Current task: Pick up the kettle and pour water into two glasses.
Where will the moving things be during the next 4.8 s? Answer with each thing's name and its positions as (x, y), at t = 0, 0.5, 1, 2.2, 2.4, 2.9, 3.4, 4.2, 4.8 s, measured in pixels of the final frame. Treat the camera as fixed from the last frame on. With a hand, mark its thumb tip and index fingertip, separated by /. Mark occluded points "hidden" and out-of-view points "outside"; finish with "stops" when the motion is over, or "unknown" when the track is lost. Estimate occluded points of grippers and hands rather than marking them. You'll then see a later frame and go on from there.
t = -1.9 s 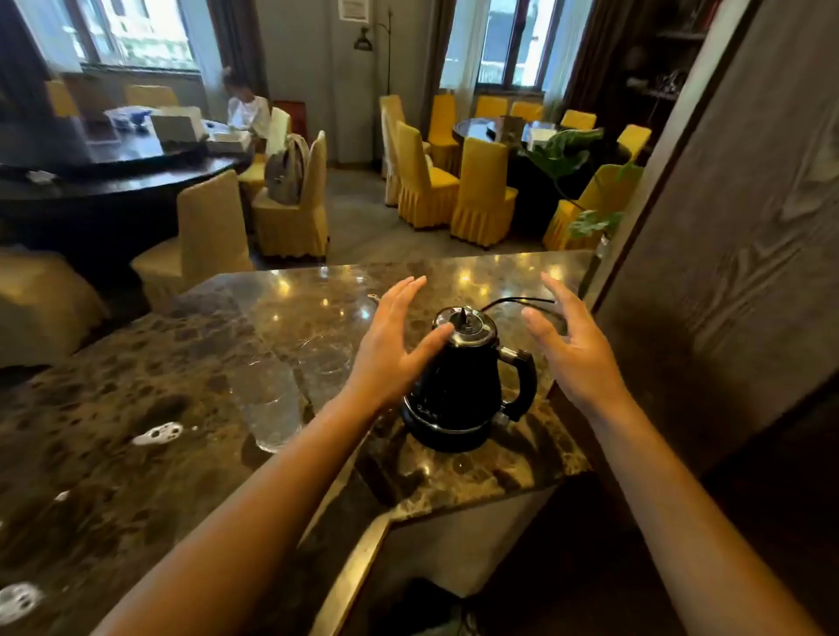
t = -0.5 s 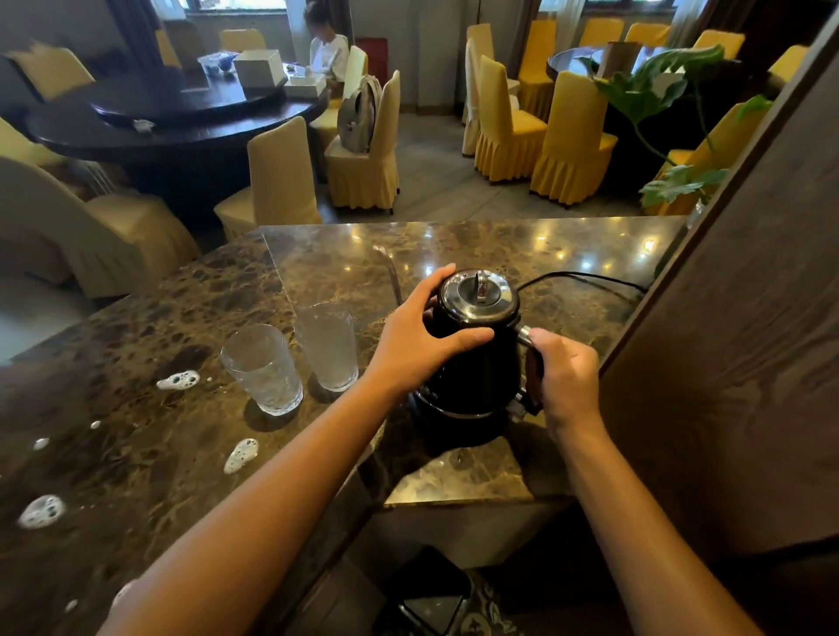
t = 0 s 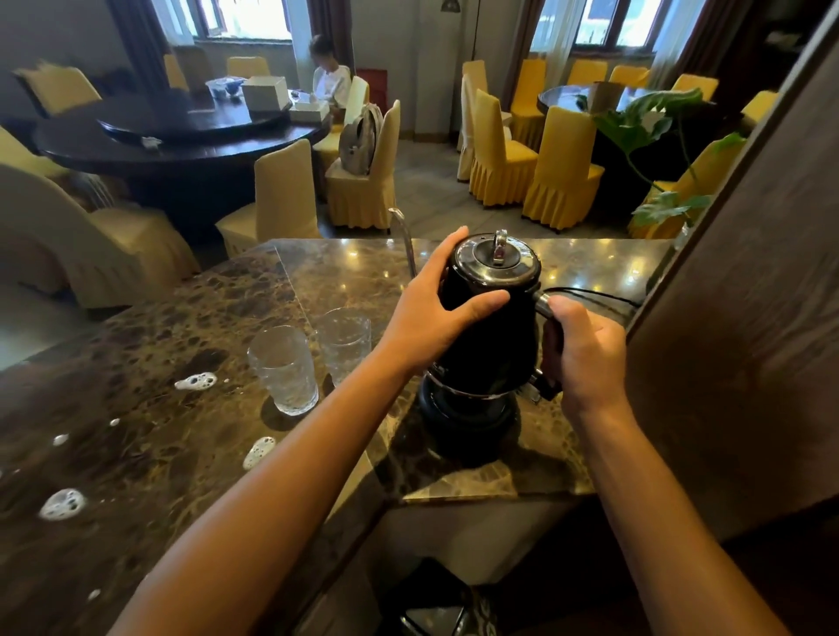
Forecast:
black gooseneck kettle: (488, 325) (448, 350) (439, 382) (462, 400) (467, 421) (439, 466) (430, 460) (438, 476) (443, 474)
clear drinking glass: (346, 346) (346, 346) (346, 346) (350, 364) (328, 411) (287, 458) (287, 463) (279, 470) (281, 466)
left hand: (501, 297)/(463, 230) (388, 341)/(364, 282) (349, 352)/(314, 295) (359, 370)/(340, 300) (338, 416)/(308, 343) (305, 469)/(264, 390) (312, 485)/(269, 414) (299, 493)/(260, 427) (298, 493)/(253, 424)
right hand: (553, 294)/(547, 336) (540, 319)/(535, 369) (526, 353)/(520, 407) (541, 374)/(542, 431) (549, 386)/(553, 446) (522, 420)/(509, 450) (514, 416)/(518, 458) (484, 392)/(515, 438) (473, 383)/(517, 422)

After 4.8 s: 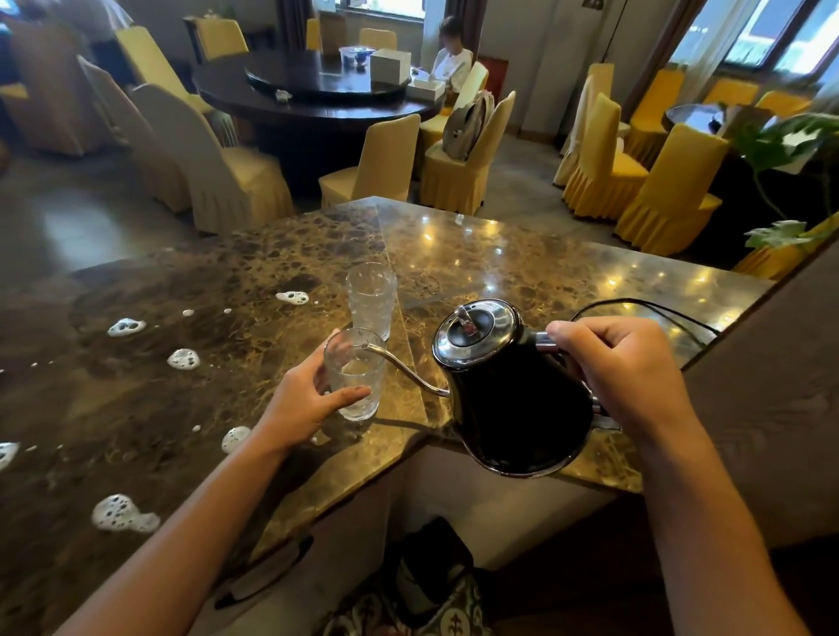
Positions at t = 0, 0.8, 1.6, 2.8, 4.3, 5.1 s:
black gooseneck kettle: (509, 391) (519, 382) (517, 371) (513, 409) (532, 407) (543, 401)
clear drinking glass: (355, 374) (356, 373) (356, 373) (356, 373) (415, 339) (440, 323)
left hand: (368, 395)/(340, 335) (367, 394)/(341, 333) (367, 394)/(348, 344) (367, 394)/(349, 344) (429, 353)/(404, 312) (459, 332)/(427, 298)
right hand: (553, 325)/(581, 375) (547, 303)/(567, 346) (532, 283)/(550, 325) (570, 333)/(574, 383) (632, 379)/(623, 423) (646, 378)/(634, 414)

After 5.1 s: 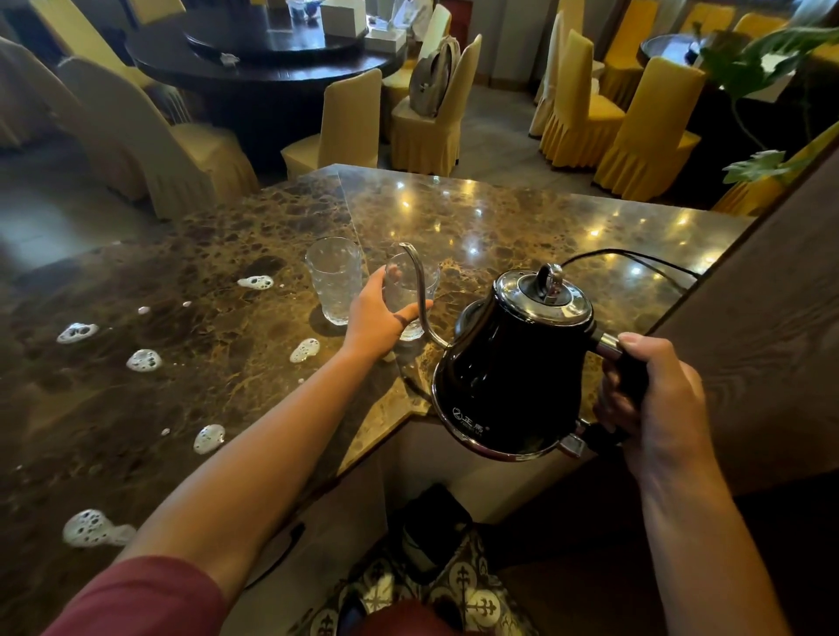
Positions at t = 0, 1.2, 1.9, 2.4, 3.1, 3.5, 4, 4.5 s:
black gooseneck kettle: (518, 370) (474, 357) (473, 358) (472, 375) (463, 385) (467, 387) (462, 388) (460, 384)
clear drinking glass: (336, 281) (336, 280) (333, 283) (312, 344) (298, 373) stops
left hand: (431, 303)/(395, 270) (363, 279)/(308, 242) (361, 275)/(314, 247) (340, 340)/(298, 297) (328, 374)/(287, 325) (328, 379)/(282, 326) stops
right hand: (622, 336)/(611, 375) (574, 312)/(575, 361) (570, 318)/(564, 360) (559, 325)/(555, 371) (534, 321)/(545, 375) (517, 305)/(535, 359) (495, 299)/(525, 352) (479, 297)/(525, 344)

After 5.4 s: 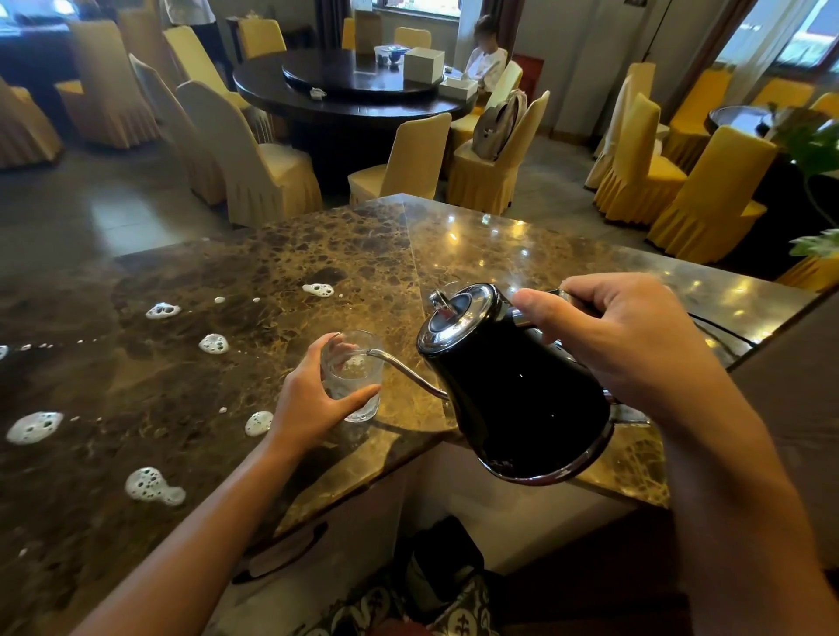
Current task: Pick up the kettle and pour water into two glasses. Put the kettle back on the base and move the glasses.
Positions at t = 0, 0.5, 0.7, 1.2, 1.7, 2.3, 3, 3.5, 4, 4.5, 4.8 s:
black gooseneck kettle: (514, 386) (514, 385) (516, 387) (517, 406) (518, 416) (499, 418) (578, 362) (577, 338) (569, 338) (563, 333) (564, 343)
left hand: (379, 390)/(341, 333) (379, 392)/(343, 334) (380, 392)/(343, 333) (378, 391)/(341, 334) (379, 390)/(341, 334) (383, 388)/(343, 335) (379, 389)/(339, 332) (381, 389)/(342, 333) (367, 441)/(316, 403) (376, 389)/(323, 350) (381, 388)/(341, 350)
right hand: (520, 295)/(554, 345) (521, 290)/(570, 340) (528, 293)/(565, 346) (566, 332)/(580, 379) (590, 345)/(595, 401) (588, 373)/(595, 420) (678, 346)/(666, 385) (651, 324)/(638, 362) (639, 327)/(624, 360) (628, 315)/(621, 352) (630, 335)/(625, 372)

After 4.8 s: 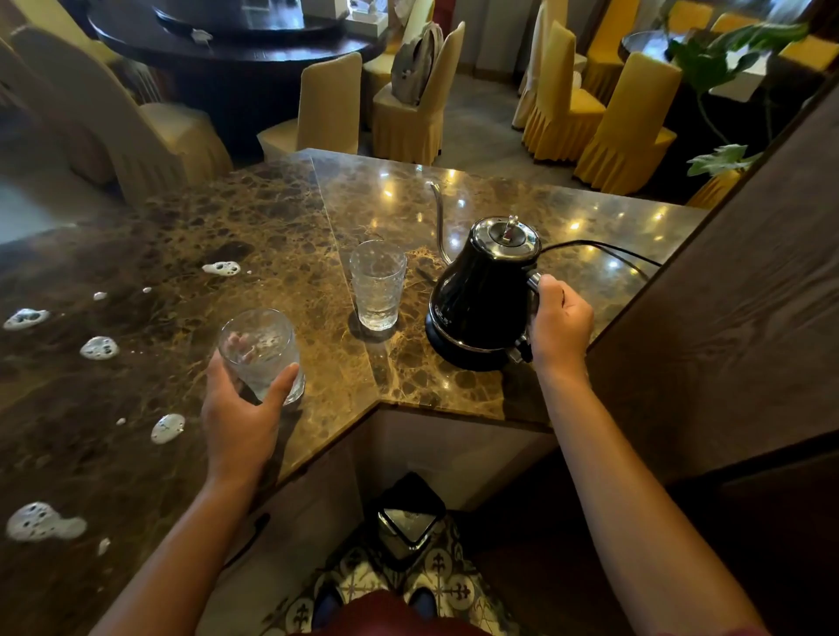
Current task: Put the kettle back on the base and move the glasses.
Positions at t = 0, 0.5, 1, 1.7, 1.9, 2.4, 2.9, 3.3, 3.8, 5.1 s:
clear drinking glass: (378, 286) (378, 286) (378, 286) (378, 279) (379, 278) (380, 278) (371, 229) (371, 209) stops
clear drinking glass: (265, 357) (264, 358) (264, 358) (265, 357) (265, 358) (268, 327) (273, 242) (296, 211) (314, 210) (310, 213)
left hand: (294, 369)/(243, 334) (295, 373)/(252, 339) (292, 371)/(247, 338) (293, 369)/(240, 337) (294, 369)/(236, 335) (295, 329)/(236, 296) (297, 237)/(247, 213) (315, 214)/(272, 187) (332, 214)/(294, 188) (327, 224)/(281, 190)
right hand: (545, 275)/(544, 313) (544, 276)/(534, 307) (452, 299)/(488, 247) (344, 288)/(408, 255) (349, 288)/(405, 256) (354, 284)/(393, 252) (346, 234)/(383, 203) (347, 210)/(385, 192) (349, 213)/(392, 196) (347, 227)/(403, 205)

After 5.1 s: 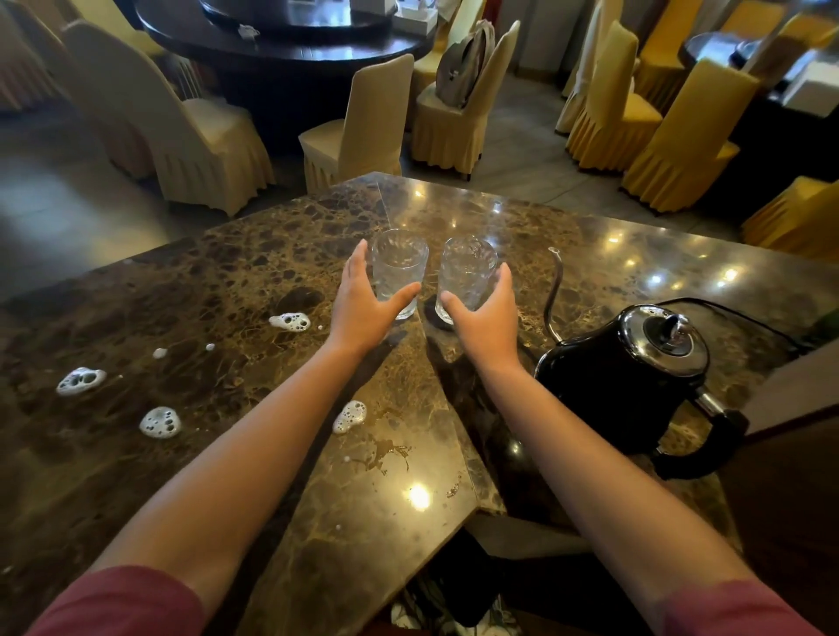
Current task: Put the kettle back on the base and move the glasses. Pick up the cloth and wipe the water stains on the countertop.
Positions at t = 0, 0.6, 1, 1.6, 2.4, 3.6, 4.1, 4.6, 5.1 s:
left hand: (418, 287)/(364, 242) (271, 440)/(220, 397) outside unknown
right hand: (441, 291)/(501, 264) (325, 437)/(357, 344) outside/(52, 591) outside outside outside unknown

